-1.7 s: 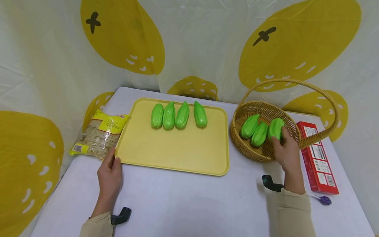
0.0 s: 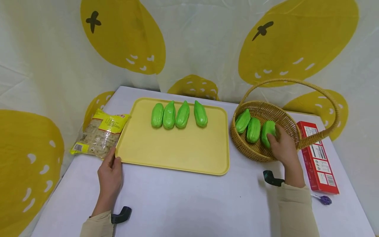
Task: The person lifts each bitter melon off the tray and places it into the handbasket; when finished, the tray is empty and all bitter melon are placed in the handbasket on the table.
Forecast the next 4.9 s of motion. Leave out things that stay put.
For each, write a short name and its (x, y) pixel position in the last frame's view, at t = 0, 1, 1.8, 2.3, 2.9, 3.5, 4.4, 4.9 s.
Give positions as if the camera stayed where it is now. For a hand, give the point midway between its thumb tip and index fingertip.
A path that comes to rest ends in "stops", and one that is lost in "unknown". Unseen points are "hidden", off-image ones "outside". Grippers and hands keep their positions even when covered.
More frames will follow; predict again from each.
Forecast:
right hand: (278, 127) (247, 123) (220, 123) (213, 120) (208, 116) (206, 116) stops

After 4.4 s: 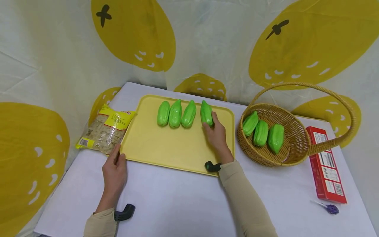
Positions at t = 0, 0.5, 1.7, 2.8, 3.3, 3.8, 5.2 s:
green bitter melon: (206, 114) (206, 113) (211, 114) (227, 117) (242, 120) (255, 123) (269, 127)
right hand: (212, 117) (213, 116) (218, 119) (236, 126) (249, 129) (263, 133) (278, 130)

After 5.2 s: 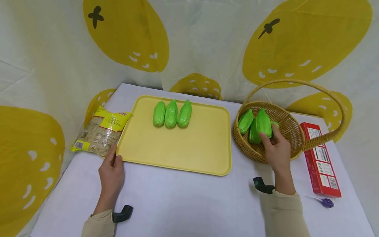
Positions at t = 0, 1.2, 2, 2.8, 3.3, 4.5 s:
green bitter melon: (264, 124) (255, 121) stops
right hand: (273, 127) (262, 124) (262, 125) (235, 118) (204, 120) (187, 112)

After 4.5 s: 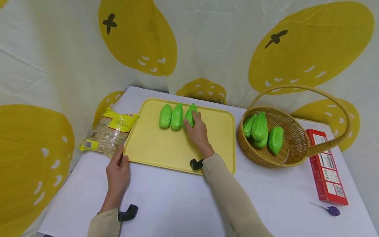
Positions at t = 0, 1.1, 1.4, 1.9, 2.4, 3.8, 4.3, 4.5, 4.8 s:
green bitter melon: (190, 116) (191, 116) (193, 116) (193, 116) (197, 116) (209, 120) (220, 121) (224, 123) (234, 124)
right hand: (193, 115) (193, 115) (195, 116) (196, 116) (199, 116) (212, 122) (223, 125) (227, 126) (238, 129)

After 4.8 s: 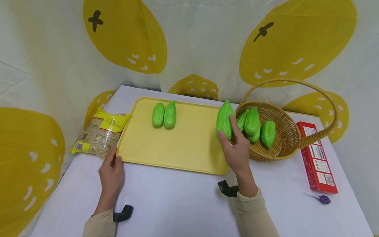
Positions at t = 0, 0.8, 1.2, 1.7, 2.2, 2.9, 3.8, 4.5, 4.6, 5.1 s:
green bitter melon: (225, 120) (242, 124) (251, 126) (258, 127) (264, 125) (266, 121) stops
right hand: (229, 124) (247, 128) (257, 128) (265, 128) (271, 125) (274, 120) stops

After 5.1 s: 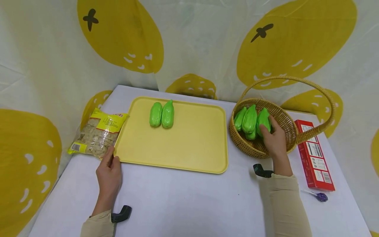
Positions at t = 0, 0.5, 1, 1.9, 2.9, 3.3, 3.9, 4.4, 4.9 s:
right hand: (272, 119) (277, 118) (269, 115) (239, 119) (216, 120) (207, 119) (194, 121) (187, 119) (181, 116)

